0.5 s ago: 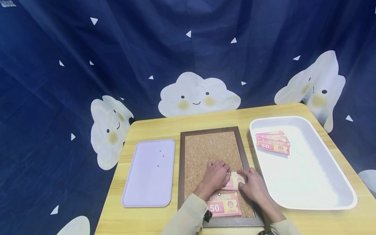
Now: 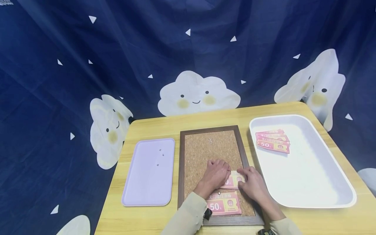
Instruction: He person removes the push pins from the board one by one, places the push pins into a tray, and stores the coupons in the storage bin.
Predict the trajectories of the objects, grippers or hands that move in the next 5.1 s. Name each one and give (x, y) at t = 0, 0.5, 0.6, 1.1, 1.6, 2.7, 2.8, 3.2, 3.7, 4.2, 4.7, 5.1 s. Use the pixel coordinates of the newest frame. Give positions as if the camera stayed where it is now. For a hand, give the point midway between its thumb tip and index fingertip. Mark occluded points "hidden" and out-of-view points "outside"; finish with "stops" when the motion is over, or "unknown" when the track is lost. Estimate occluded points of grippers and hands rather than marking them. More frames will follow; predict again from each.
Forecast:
pink and yellow coupon: (230, 180) (230, 180) (230, 180) (230, 180) (230, 180) (233, 175) (235, 174) (239, 168) (249, 158) (260, 151) (267, 146) (270, 144)
small metal push pin: hidden hidden hidden hidden (227, 173) (211, 169) (209, 168) (201, 168) (190, 166) (179, 165) (171, 164) (165, 164)
left hand: (229, 171) (228, 171) (228, 170) (228, 171) (227, 171) (211, 170) (209, 170) (200, 170) (189, 167) (177, 165) (170, 164) (164, 165)
right hand: (239, 178) (239, 178) (239, 177) (239, 177) (238, 177) (239, 171) (241, 170) (246, 165) (258, 153) (271, 146) (277, 142) (281, 141)

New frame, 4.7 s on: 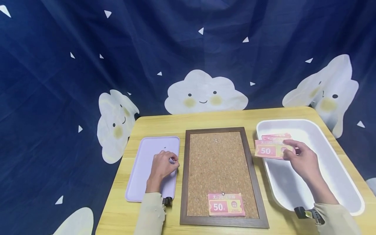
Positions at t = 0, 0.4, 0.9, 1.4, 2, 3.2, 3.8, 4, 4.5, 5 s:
pink and yellow coupon: (274, 149) (278, 148) (281, 146) (284, 147) (283, 146) (278, 149) stops
small metal push pin: (176, 162) (170, 162) (166, 162) (164, 161) (162, 159) stops
left hand: (175, 162) (169, 162) (164, 163) (162, 161) (161, 160) (160, 159) (161, 157) (162, 156) (167, 157) (174, 161)
right hand: (285, 146) (289, 145) (292, 143) (296, 143) (294, 144) (290, 151) (292, 148) (291, 146) (284, 146) (279, 147)

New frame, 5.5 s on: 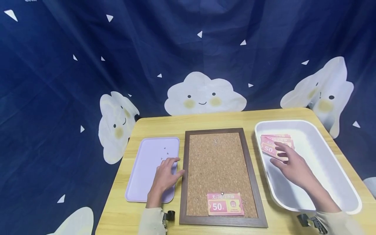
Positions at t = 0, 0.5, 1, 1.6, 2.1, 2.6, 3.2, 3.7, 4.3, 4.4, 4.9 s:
left hand: (180, 165) (188, 171) (194, 176) (200, 181) (204, 184) (212, 190) (218, 193) (222, 194) stops
right hand: (273, 151) (261, 164) (249, 177) (243, 185) (239, 191) (237, 195) (234, 198) (234, 199) stops

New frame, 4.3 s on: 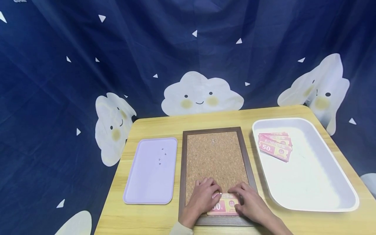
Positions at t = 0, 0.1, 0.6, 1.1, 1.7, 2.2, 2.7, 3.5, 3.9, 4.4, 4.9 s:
pink and yellow coupon: (224, 204) (224, 204) (224, 204) (224, 204) (224, 204) (224, 204) (225, 202) (236, 186) (243, 178) (252, 168) (261, 160)
small metal push pin: (221, 193) (221, 193) (221, 193) (221, 193) (221, 193) (220, 192) (218, 192) (209, 188) (202, 184) (194, 178) (184, 173)
left hand: (220, 194) (220, 195) (221, 194) (221, 193) (221, 194) (219, 193) (217, 193) (208, 189) (201, 185) (193, 180) (183, 174)
right hand: (232, 201) (232, 201) (233, 201) (233, 201) (232, 202) (232, 202) (232, 200) (243, 187) (252, 177) (263, 166) (273, 155)

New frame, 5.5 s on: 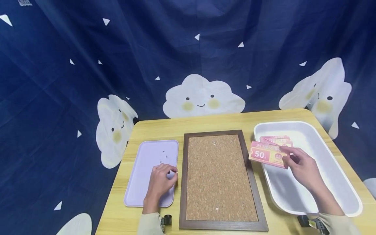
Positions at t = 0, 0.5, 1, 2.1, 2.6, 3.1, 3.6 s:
pink and yellow coupon: (269, 155) (274, 151) (276, 147) (275, 147) (273, 152) (274, 155) (274, 156)
small metal push pin: (177, 172) (173, 171) (168, 168) (161, 165) stops
left hand: (175, 173) (171, 171) (166, 169) (159, 166) stops
right hand: (282, 153) (289, 150) (291, 146) (287, 147) (284, 151) (283, 154) (284, 156)

